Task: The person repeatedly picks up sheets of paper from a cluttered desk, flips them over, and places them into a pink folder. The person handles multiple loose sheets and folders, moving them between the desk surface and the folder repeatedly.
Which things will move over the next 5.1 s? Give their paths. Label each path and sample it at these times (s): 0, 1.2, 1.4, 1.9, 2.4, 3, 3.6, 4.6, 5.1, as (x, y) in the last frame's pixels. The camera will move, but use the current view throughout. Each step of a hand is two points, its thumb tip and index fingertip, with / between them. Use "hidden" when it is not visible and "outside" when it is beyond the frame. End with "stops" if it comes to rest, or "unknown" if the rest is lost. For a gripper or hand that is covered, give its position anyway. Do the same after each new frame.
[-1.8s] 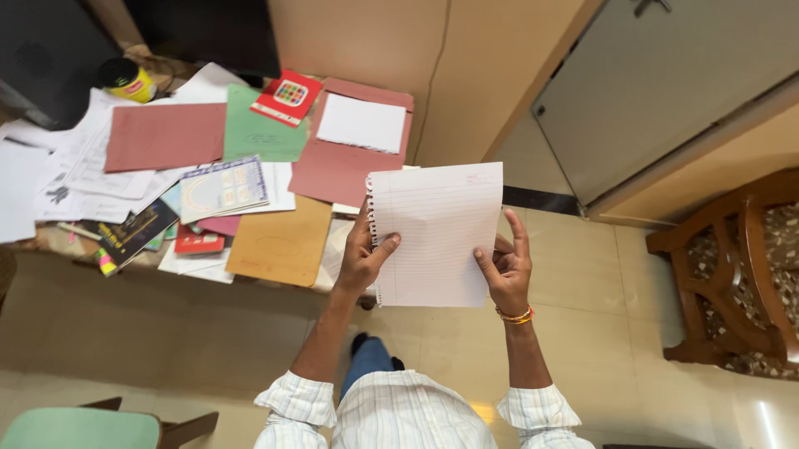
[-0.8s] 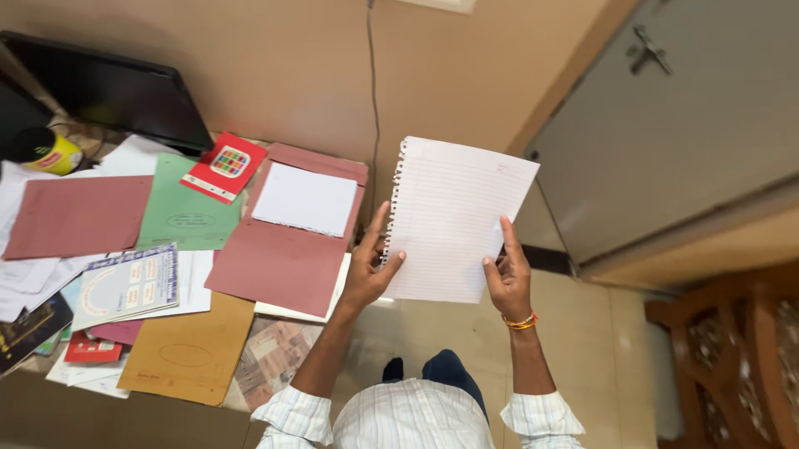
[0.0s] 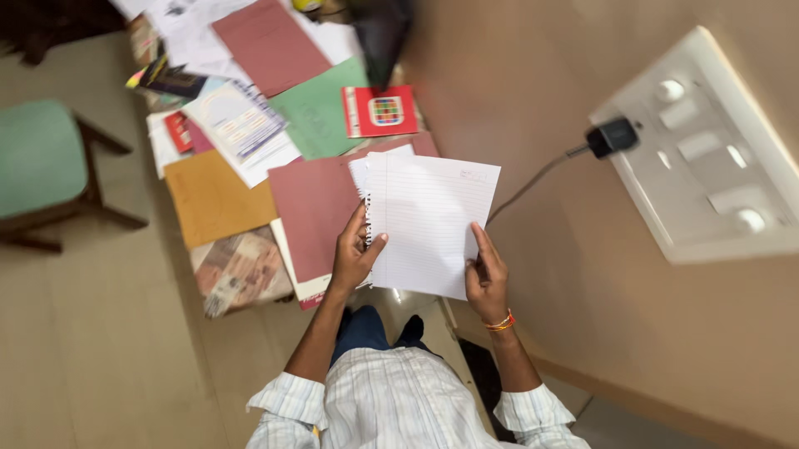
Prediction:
white lined sheet with torn spiral edge: (427, 224) (395, 196) (394, 196) (393, 193) (357, 107) stops
left hand: (384, 239)/(368, 203) (387, 221)/(373, 193) (386, 219)/(376, 195) (374, 216)/(366, 196) (336, 201)/(321, 185) (121, 330)/(119, 269) outside outside outside
right hand: (473, 264)/(477, 226) (428, 191)/(410, 169) (425, 187)/(406, 164) (420, 187)/(409, 166) (384, 153)/(376, 144) (325, 142)/(288, 129) (154, 135)/(119, 114) outside outside

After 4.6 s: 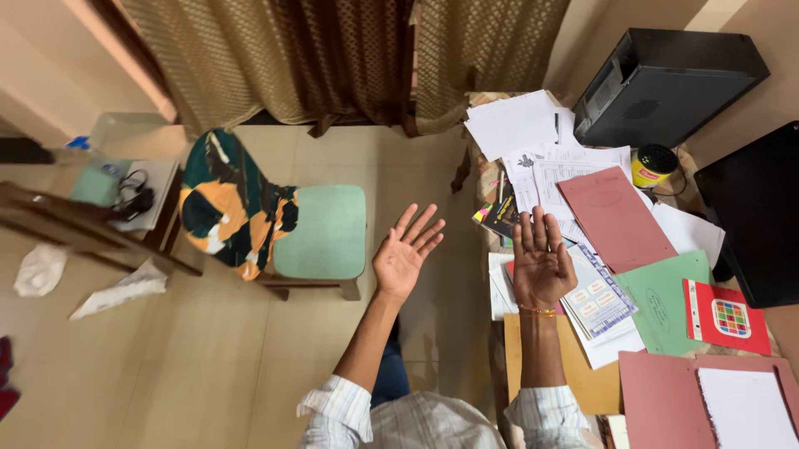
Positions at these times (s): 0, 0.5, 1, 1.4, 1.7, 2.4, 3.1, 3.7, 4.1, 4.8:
white lined sheet with torn spiral edge: (512, 125) (512, 125) (512, 125) (512, 125) (512, 125) (497, 146) (486, 149) (512, 154) (522, 210) (546, 372)
left hand: (390, 229)/(414, 205) (408, 91)/(434, 86) (457, 33)/(476, 36) (487, 28)/(500, 37) (493, 56)/(499, 62) (483, 88)/(493, 80) (478, 67)/(502, 64) (493, 65)/(523, 62) (499, 108)/(540, 99) (541, 280)/(609, 287)
right hand: (565, 243)/(549, 215) (546, 133)/(542, 114) (576, 69)/(574, 58) (568, 63)/(569, 59) (550, 82)/(555, 85) (506, 105)/(519, 110) (508, 105)/(508, 114) (511, 82)/(546, 91) (506, 159)/(546, 161) (538, 350)/(592, 385)

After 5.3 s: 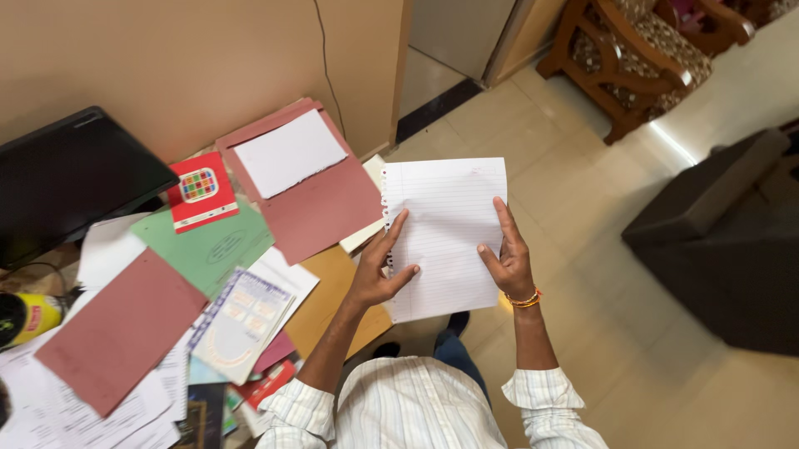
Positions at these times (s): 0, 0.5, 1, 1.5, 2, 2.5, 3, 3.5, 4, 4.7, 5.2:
white lined sheet with torn spiral edge: (444, 238) (495, 157) (448, 94) (340, 46) (276, 87) (287, 142) (289, 153) (283, 157) (278, 161) (205, 123) (205, 123)
left hand: (417, 269)/(405, 212) (491, 179)/(467, 133) (452, 115)/(420, 76) (372, 57)/(327, 32) (310, 78)/(263, 74) (313, 135)/(279, 152) (299, 145)/(268, 159) (305, 156)/(286, 160) (311, 154)/(294, 159) (283, 157)/(254, 161) (297, 249)/(254, 255)
right hand: (479, 246)/(496, 200) (535, 149)/(541, 106) (483, 69)/(476, 24) outside (274, 29)/(242, 20) (272, 96)/(248, 102) (274, 114)/(248, 113) (268, 110)/(254, 112) (267, 110)/(256, 115) (226, 68)/(215, 89) (188, 112)/(169, 139)

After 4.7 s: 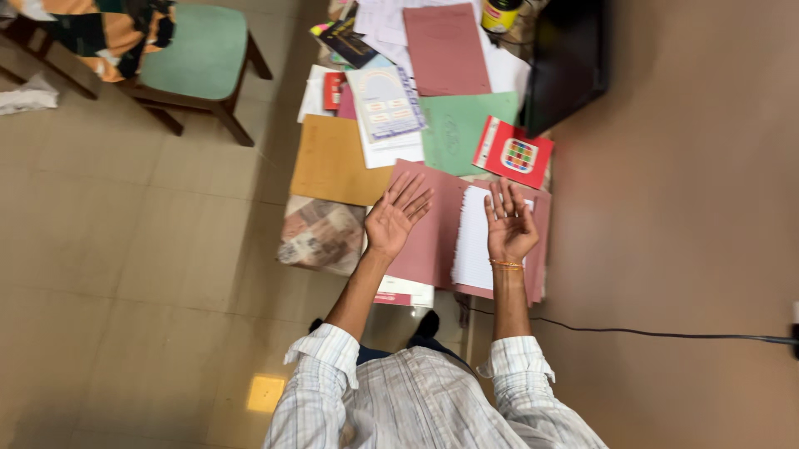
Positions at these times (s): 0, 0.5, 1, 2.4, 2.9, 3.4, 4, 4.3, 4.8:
white lined sheet with torn spiral edge: (397, 5) (397, 5) (397, 5) (397, 5) (397, 5) (397, 5) outside stops
left hand: (384, 192)/(408, 173) (256, 135)/(286, 109) outside outside outside outside outside stops
right hand: (529, 204)/(513, 185) (454, 128)/(435, 102) (368, 1)/outside outside outside outside outside outside outside

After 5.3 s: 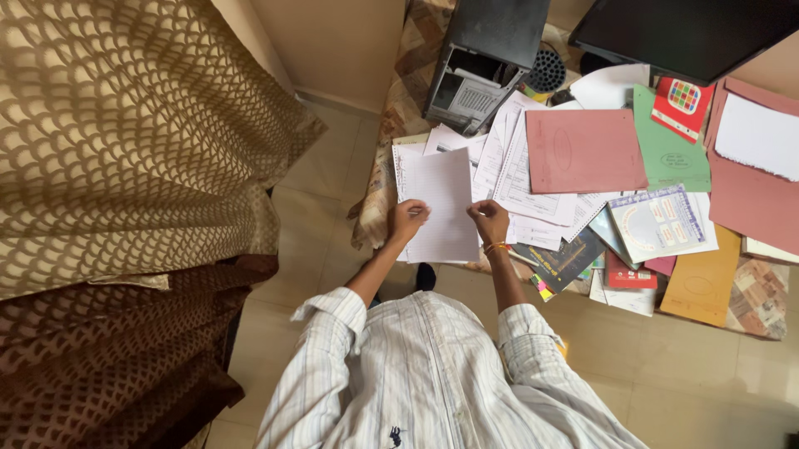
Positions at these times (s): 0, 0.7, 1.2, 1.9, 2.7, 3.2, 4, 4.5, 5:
white lined sheet with torn spiral edge: (439, 207) (425, 200) (424, 202) (427, 200) (442, 202) (431, 192) (421, 193) stops
left hand: (434, 206)/(430, 203) (452, 205)/(451, 207) (451, 207)/(451, 200) (448, 195)/(448, 198) (433, 186)/(430, 181) (461, 204)/(454, 205) (446, 204)/(444, 197) stops
right hand: (468, 206)/(472, 207) (458, 213)/(454, 205) (458, 217)/(457, 204) (461, 210)/(463, 202) (467, 203)/(470, 195) (453, 207)/(454, 195) (452, 217)/(452, 194) stops

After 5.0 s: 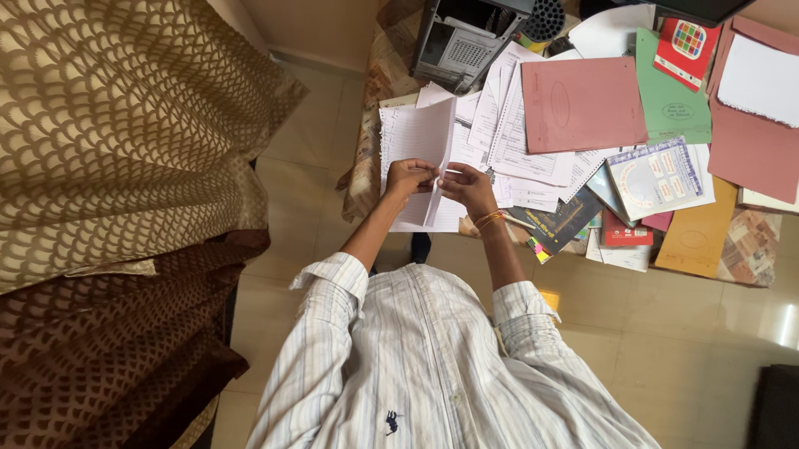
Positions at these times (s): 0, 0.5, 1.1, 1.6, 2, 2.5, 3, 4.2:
white lined sheet with torn spiral edge: (417, 158) (413, 149) (439, 158) (507, 177) (669, 230) outside outside outside
left hand: (439, 171)/(434, 171) (438, 163)/(437, 162) (410, 167)/(390, 126) (462, 195)/(475, 148) (618, 247)/(650, 199) (780, 334)/outside outside outside
right hand: (445, 183)/(447, 169) (427, 190)/(453, 156) (467, 179)/(465, 171) (521, 209)/(546, 178) (677, 270)/(712, 240) outside outside outside

